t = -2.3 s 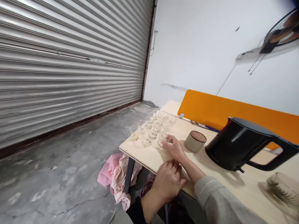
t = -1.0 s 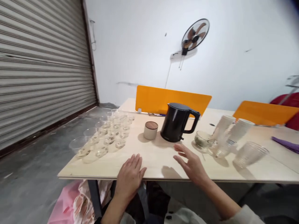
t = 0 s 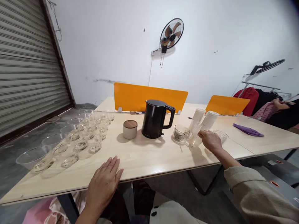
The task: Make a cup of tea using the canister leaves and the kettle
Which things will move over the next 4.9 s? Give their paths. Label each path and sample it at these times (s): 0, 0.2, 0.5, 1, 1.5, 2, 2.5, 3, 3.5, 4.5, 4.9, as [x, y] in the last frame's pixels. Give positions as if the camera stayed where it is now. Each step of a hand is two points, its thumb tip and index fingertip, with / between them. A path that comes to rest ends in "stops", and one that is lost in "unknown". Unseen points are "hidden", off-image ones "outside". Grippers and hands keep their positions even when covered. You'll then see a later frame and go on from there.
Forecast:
beige ceramic tea canister: [130, 131] [130, 131] [130, 131] [130, 131] [130, 131] [130, 131] [130, 131] [130, 131] [129, 129] [143, 147] [134, 160]
round wooden lid: [130, 124] [130, 124] [130, 124] [130, 124] [130, 124] [130, 124] [130, 124] [130, 124] [130, 123] [146, 139] [136, 152]
clear plastic cup: hidden hidden hidden [186, 138] [189, 138] [138, 144] [127, 146] [128, 142] stops
short stack of clear plastic cups: [195, 139] [195, 142] [189, 143] [185, 144] [185, 142] stops
left hand: [121, 170]/[121, 160] [122, 170]/[120, 160] [121, 171]/[120, 160] [122, 171]/[119, 160] [121, 170]/[120, 159] [121, 167]/[120, 158] [121, 167]/[120, 158] [121, 167]/[120, 156] [132, 163]/[131, 152] [131, 169]/[126, 153] [139, 169]/[127, 148]
right hand: [201, 135]/[200, 138] [200, 137]/[199, 140] [192, 139]/[192, 142] [191, 138]/[190, 141] [196, 133]/[195, 135] [142, 143]/[143, 146] [130, 148]/[129, 149] [136, 127]/[138, 120] [126, 127]/[132, 116] [143, 147]/[148, 131] [134, 159]/[138, 142]

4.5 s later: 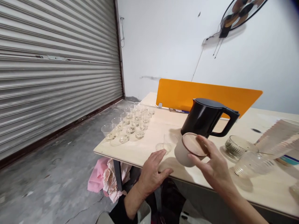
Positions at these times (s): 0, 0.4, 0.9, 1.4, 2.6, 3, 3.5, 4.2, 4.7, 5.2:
beige ceramic tea canister: [188, 152] [174, 161] [171, 161] [175, 161] stops
round wooden lid: [194, 144] [178, 154] [176, 154] [202, 154] [201, 162] stops
long gold spoon: hidden hidden hidden hidden [257, 152] [264, 149] [230, 148] [187, 158] [189, 155] [190, 152]
left hand: [171, 168]/[167, 151] [179, 173]/[169, 146] [176, 165]/[168, 147] [179, 171]/[167, 148] [179, 170]/[167, 148] [179, 170]/[168, 148] [180, 172]/[168, 148] stops
right hand: [189, 153]/[197, 136] [175, 161]/[181, 144] [171, 158]/[177, 144] [197, 154]/[203, 145] [268, 152]/[265, 155] [293, 154]/[287, 153] [272, 152]/[267, 152] [189, 151]/[191, 160] [204, 142]/[202, 150] [209, 140]/[205, 148]

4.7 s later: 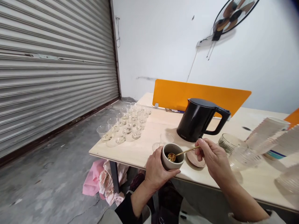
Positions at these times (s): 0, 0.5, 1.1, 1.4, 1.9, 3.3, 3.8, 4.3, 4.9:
long gold spoon: [184, 152] [185, 149] [183, 152] [187, 147] [193, 131] [212, 133] [243, 145] [238, 147] hidden
right hand: [198, 139]/[195, 147] [202, 138]/[199, 145] [197, 140]/[195, 147] [205, 136]/[201, 143] [213, 129]/[208, 133] [241, 141]/[232, 140] [262, 142]/[256, 145] [249, 137]/[250, 145] [192, 160]/[193, 149]

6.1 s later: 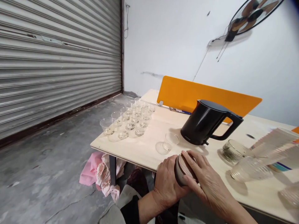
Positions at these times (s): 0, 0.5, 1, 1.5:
beige ceramic tea canister: [180, 173] [185, 175] [167, 121] [170, 126]
round wooden lid: [186, 167] [191, 166] [171, 112] [173, 119]
left hand: [192, 182]/[180, 156] [193, 183]/[178, 149] [173, 124]/[164, 111] [175, 130]/[168, 119]
right hand: [185, 174]/[181, 153] [210, 175]/[210, 151] [201, 168]/[194, 161] [200, 169]/[192, 163]

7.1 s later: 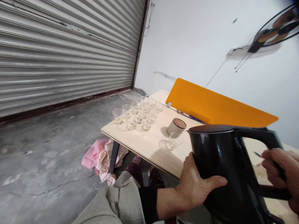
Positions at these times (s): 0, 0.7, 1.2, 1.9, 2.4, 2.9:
black electric kettle: [227, 171] [215, 142] [211, 132] [214, 133] stops
clear plastic cup: [172, 141] [172, 141] [172, 141] [172, 141] [174, 144] [175, 146]
left hand: [232, 182]/[207, 154] [186, 156]/[181, 141] [166, 142]/[163, 134] [168, 148]/[168, 135] [167, 152]/[170, 140] [165, 149]/[166, 139]

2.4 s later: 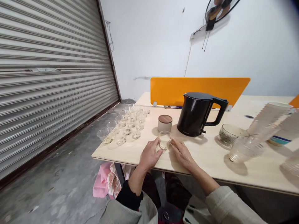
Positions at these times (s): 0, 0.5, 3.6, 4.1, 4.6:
tall stack of clear plastic cups: [292, 166] [292, 166] [285, 155] [288, 158] [286, 150]
left hand: [161, 150]/[161, 138] [159, 149]/[158, 138] [159, 152]/[157, 143] [158, 152]/[156, 144] [159, 147]/[156, 138]
right hand: [173, 146]/[168, 138] [184, 150]/[182, 140] [291, 158]/[293, 154] outside/[298, 154] [263, 182]/[263, 171]

